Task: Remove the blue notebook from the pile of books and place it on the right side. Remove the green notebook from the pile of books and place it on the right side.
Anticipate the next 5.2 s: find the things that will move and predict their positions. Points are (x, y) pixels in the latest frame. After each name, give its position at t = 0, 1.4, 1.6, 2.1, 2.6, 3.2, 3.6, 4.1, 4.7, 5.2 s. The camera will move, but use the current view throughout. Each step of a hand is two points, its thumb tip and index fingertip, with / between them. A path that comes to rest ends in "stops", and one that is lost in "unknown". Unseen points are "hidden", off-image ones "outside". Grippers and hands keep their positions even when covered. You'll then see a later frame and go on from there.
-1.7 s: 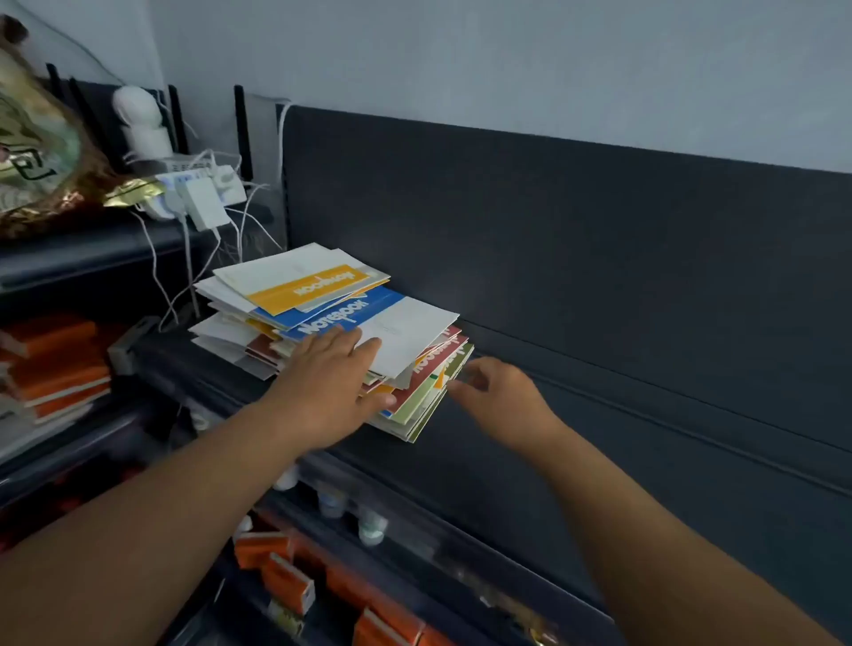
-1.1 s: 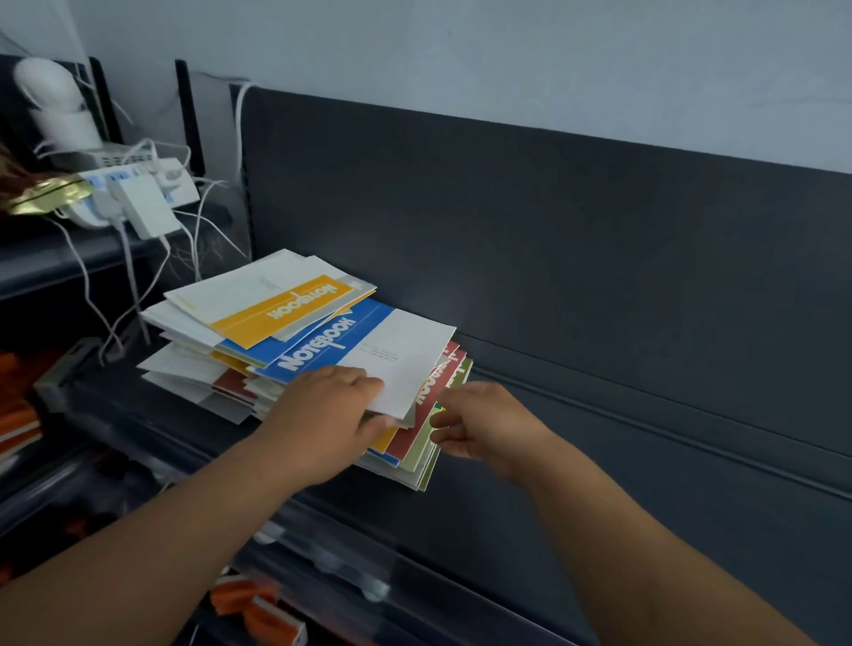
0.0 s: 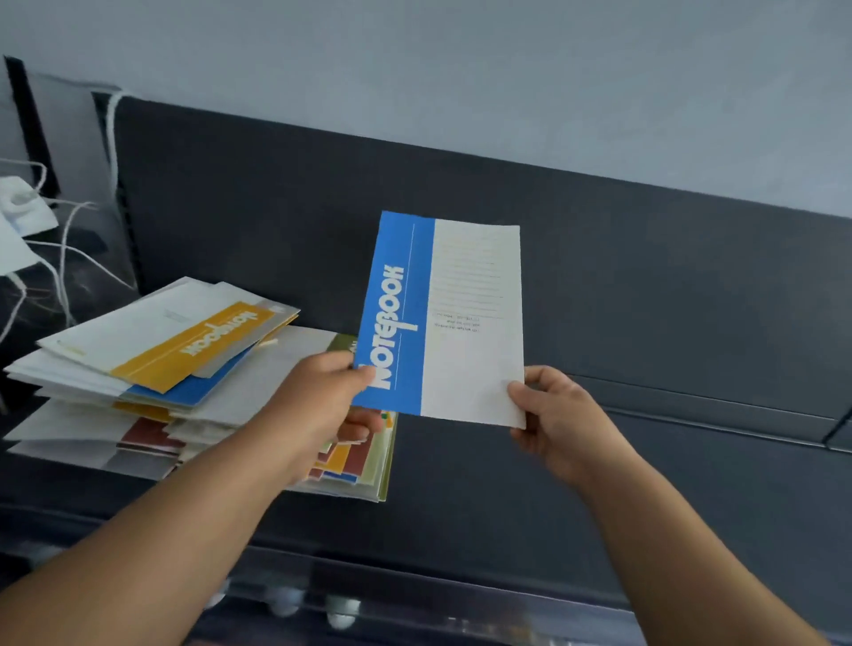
blue and white notebook: (441, 320) (554, 444) (537, 458) (520, 439) (520, 439) (520, 439) (520, 439) (520, 439) hidden hidden
olive green and white notebook: (276, 377) (276, 377) (276, 377) (276, 377) (318, 384) (347, 401) (376, 398) (508, 410) (540, 463) (549, 460)
yellow and white notebook: hidden hidden hidden hidden hidden hidden hidden (358, 396) (358, 396) (373, 410)
left hand: (369, 360)/(375, 360) (486, 415)/(483, 418) (475, 432)/(461, 433) (403, 381)/(386, 340) (345, 398)/(320, 373) (314, 384)/(285, 362) (313, 397)/(293, 373) (436, 406)/(446, 394) (472, 425)/(461, 392) (335, 413)/(303, 385)
right hand: (506, 387)/(504, 385) (593, 446)/(589, 450) (587, 456)/(587, 456) (465, 402)/(465, 381) (373, 409)/(376, 410) (390, 422)/(390, 419) (420, 426)/(409, 413) (567, 444)/(549, 437) (576, 454)/(575, 434) (401, 425)/(400, 425)

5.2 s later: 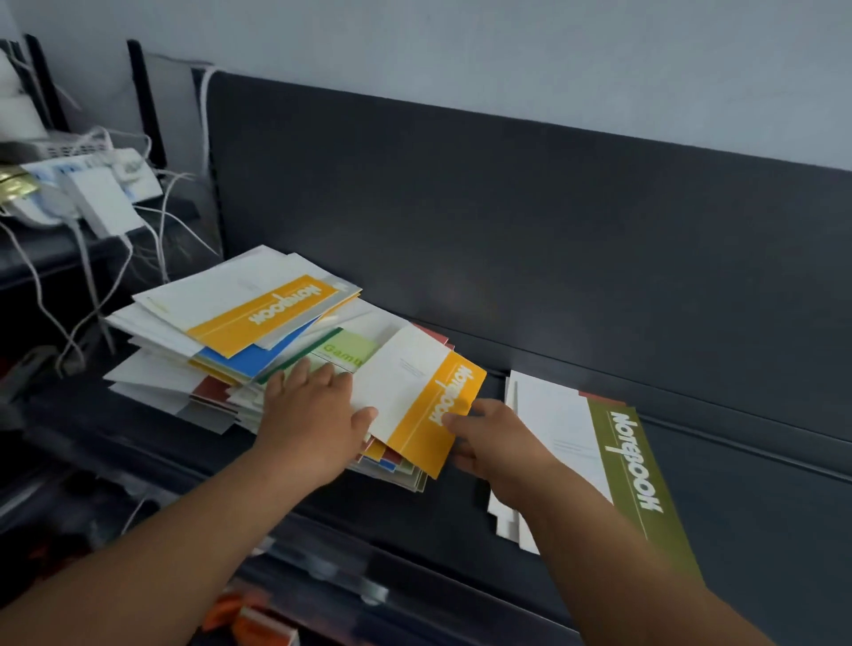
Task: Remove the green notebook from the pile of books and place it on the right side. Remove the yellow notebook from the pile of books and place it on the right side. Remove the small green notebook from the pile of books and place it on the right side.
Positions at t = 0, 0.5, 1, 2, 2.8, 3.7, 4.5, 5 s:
yellow and white notebook: (415, 396) (497, 370) (767, 516) (808, 575) stops
small green Gambit notebooks: (333, 356) (333, 356) (333, 356) (333, 356) (372, 387) (423, 402) (754, 478) outside
small gray and white notebook: hidden hidden (387, 337) (387, 337) (387, 337) (435, 337) (624, 384) (755, 511)
left hand: (375, 394)/(349, 361) (429, 353)/(407, 314) (489, 395)/(474, 381) (588, 431)/(572, 390) (375, 399)/(348, 353) (377, 373)/(358, 352) (608, 429)/(636, 420) (797, 548)/(812, 548)
right hand: (442, 415)/(441, 415) (525, 400)/(523, 386) (850, 543)/(815, 521) (723, 468)/(734, 444) (411, 390)/(408, 404) (440, 407)/(436, 393) (783, 487)/(769, 465) outside

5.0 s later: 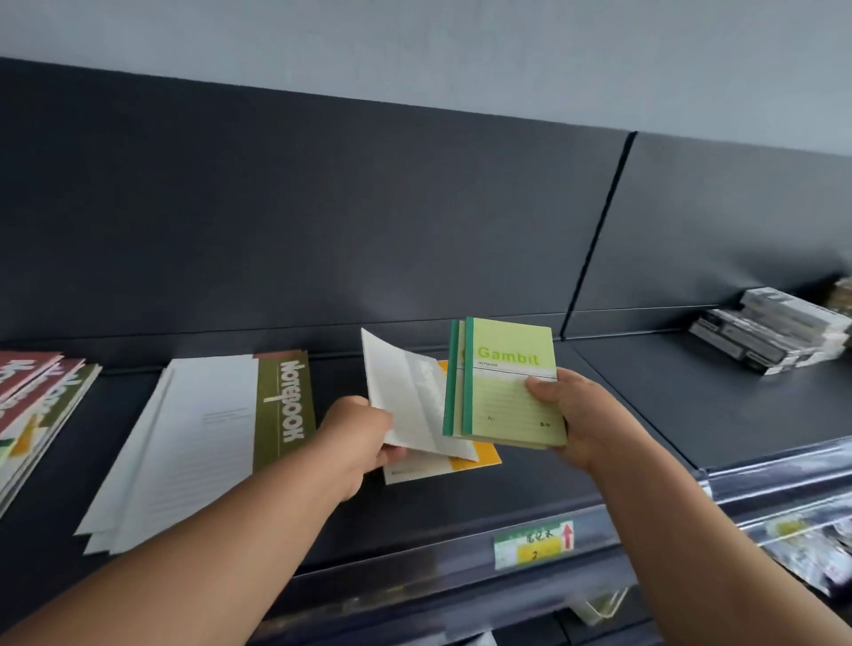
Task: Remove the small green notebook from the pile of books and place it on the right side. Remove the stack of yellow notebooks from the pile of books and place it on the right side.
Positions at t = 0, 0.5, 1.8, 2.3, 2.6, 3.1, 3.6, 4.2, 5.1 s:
small green Gambit notebooks: (506, 382) (523, 392) (575, 394) stops
left hand: (387, 418)/(394, 413) (467, 399)/(485, 402) (483, 394)/(450, 347) (31, 559)/outside outside outside outside outside outside
right hand: (524, 385)/(518, 376) (538, 392)/(530, 386) (502, 380)/(497, 341) (131, 500)/(151, 423) outside outside outside outside outside

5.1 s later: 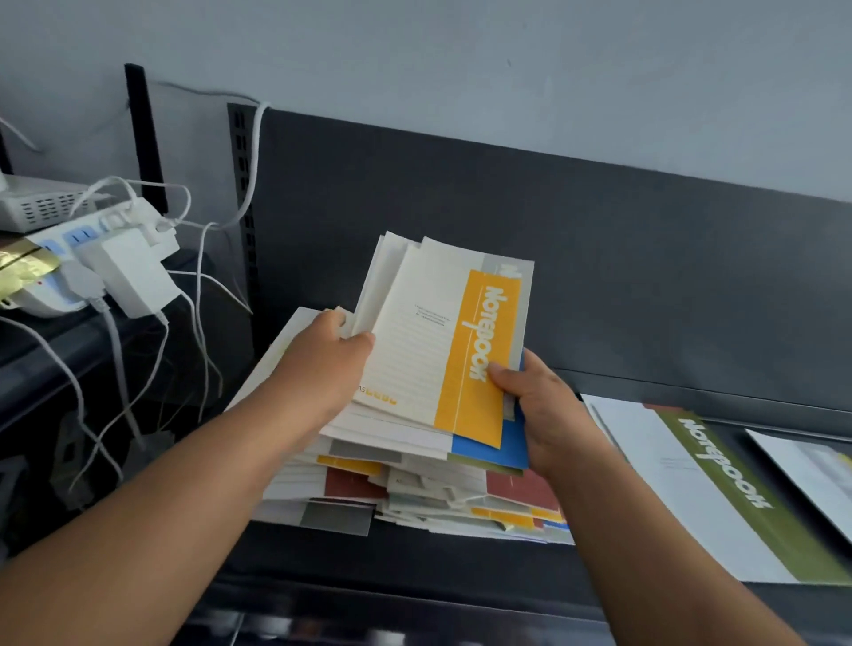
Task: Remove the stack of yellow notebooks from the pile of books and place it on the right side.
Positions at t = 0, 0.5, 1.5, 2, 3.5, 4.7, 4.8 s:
stack of yellow and gray notebooks: (439, 340) (663, 411) outside outside outside stops
stack of blue and white notebooks: (446, 437) (646, 512) (831, 525) outside (769, 426) (677, 487) (689, 497)
yellow and white notebook: hidden hidden hidden hidden hidden (793, 404) (823, 412)
left hand: (367, 329)/(369, 318) (616, 413)/(612, 400) outside outside outside (711, 447)/(706, 416) (732, 451)/(741, 421)
right hand: (486, 366)/(478, 348) (704, 415)/(702, 411) outside outside outside (800, 478)/(803, 477) (828, 476)/(835, 480)

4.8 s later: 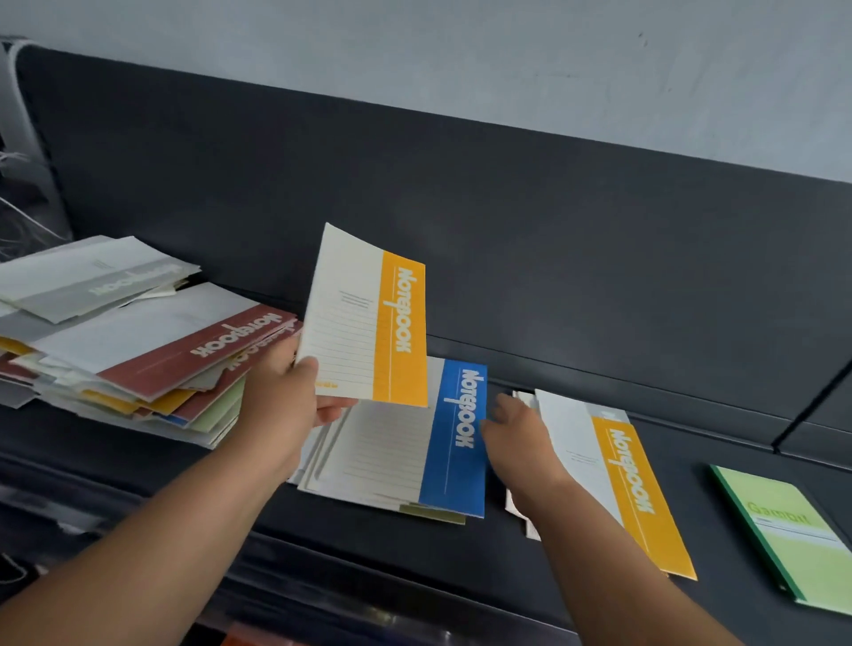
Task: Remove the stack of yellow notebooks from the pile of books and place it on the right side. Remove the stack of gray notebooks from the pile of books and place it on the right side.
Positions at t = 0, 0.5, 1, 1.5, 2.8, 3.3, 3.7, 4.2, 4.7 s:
stack of blue and white notebooks: (406, 440) (394, 409) stops
yellow and white notebook: (366, 320) (564, 415) (592, 473) (610, 475) stops
stack of small beige-gray notebooks: (93, 274) (93, 274) (93, 274) (93, 274) (93, 274) (93, 274) (71, 268) (69, 256) (39, 232)
small beige and orange Gambit notebook: hidden hidden hidden hidden hidden hidden hidden (29, 234) outside
large gray and white notebook: (15, 297) (15, 297) (15, 297) (15, 297) (15, 297) (15, 297) (90, 350) (84, 343) (61, 327)
left hand: (308, 359)/(329, 333) (525, 428)/(534, 424) (578, 495)/(550, 461) (500, 476)/(471, 405) (31, 297)/(15, 254) (13, 267)/outside (23, 257)/(25, 250) (19, 253)/(19, 210) outside
right hand: (486, 417)/(480, 419) (615, 450)/(622, 424) (658, 499)/(657, 459) (562, 485)/(569, 432) (143, 290)/(182, 274) (82, 290)/(137, 271) (52, 283)/(123, 266) (59, 289)/(122, 264) (40, 269)/(93, 238)

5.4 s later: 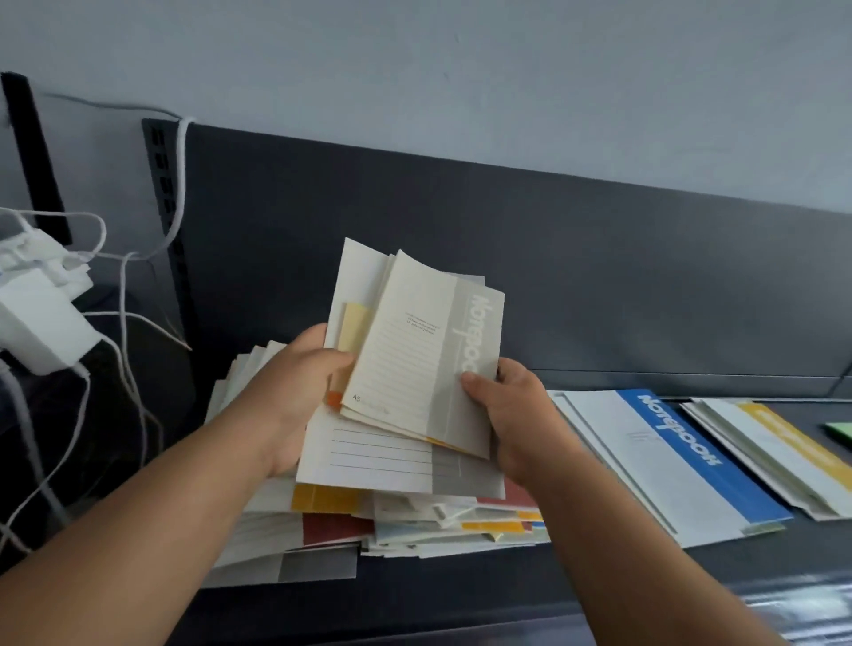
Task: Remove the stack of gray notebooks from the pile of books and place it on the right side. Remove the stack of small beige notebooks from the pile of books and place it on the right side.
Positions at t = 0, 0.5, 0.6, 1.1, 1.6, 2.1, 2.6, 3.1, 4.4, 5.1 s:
stack of small beige-gray notebooks: (426, 353) (644, 414) (680, 423) (731, 426) (787, 422) (843, 454) hidden hidden (795, 445) (795, 445)
small beige and orange Gambit notebook: (349, 349) (547, 413) (577, 420) (662, 416) (698, 407) (750, 424) (789, 434) outside outside outside
large gray and white notebook: (397, 433) (702, 504) (753, 518) (849, 479) (845, 417) outside outside outside outside (764, 476)
left hand: (359, 356)/(376, 336) (604, 433)/(605, 413) (647, 441)/(644, 420) (714, 424)/(722, 402) (736, 411)/(736, 392) (807, 433)/(797, 415) outside outside (768, 444)/(738, 404) (660, 468)/(632, 430)
right hand: (460, 376)/(459, 368) (688, 435)/(681, 425) (724, 445)/(720, 436) (793, 446)/(791, 435) (849, 433)/(842, 429) outside outside outside (837, 443)/(812, 419) (739, 464)/(712, 439)

